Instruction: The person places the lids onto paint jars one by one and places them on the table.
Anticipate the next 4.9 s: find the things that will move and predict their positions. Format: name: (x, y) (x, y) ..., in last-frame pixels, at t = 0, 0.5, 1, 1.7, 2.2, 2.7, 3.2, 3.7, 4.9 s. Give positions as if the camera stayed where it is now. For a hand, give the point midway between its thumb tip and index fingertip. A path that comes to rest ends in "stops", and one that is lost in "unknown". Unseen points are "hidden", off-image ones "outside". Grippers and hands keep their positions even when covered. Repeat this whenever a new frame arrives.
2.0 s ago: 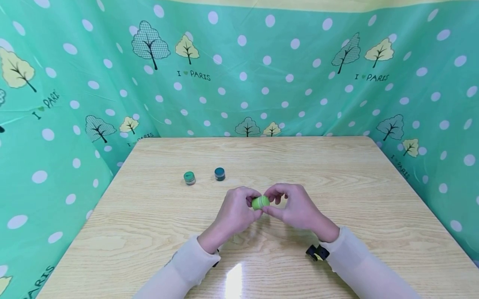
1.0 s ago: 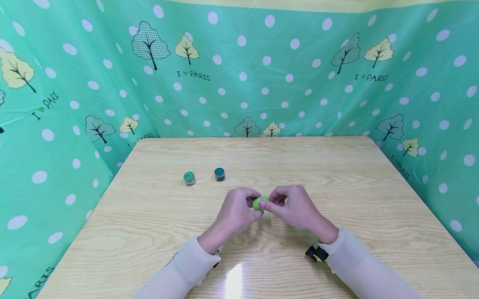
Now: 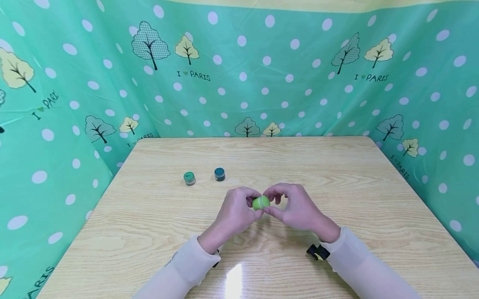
light green paint jar: (257, 203) (257, 204) (257, 204) (257, 204) (257, 204) (257, 203) (257, 203) (257, 203) (248, 196)
light green jar lid: (266, 201) (265, 200) (265, 200) (266, 201) (266, 202) (266, 201) (266, 201) (264, 200) (251, 191)
left hand: (261, 207) (261, 207) (261, 208) (261, 207) (261, 207) (262, 207) (262, 207) (261, 207) (249, 198)
right hand: (260, 206) (261, 206) (263, 207) (261, 203) (261, 206) (260, 207) (260, 206) (262, 201) (268, 198)

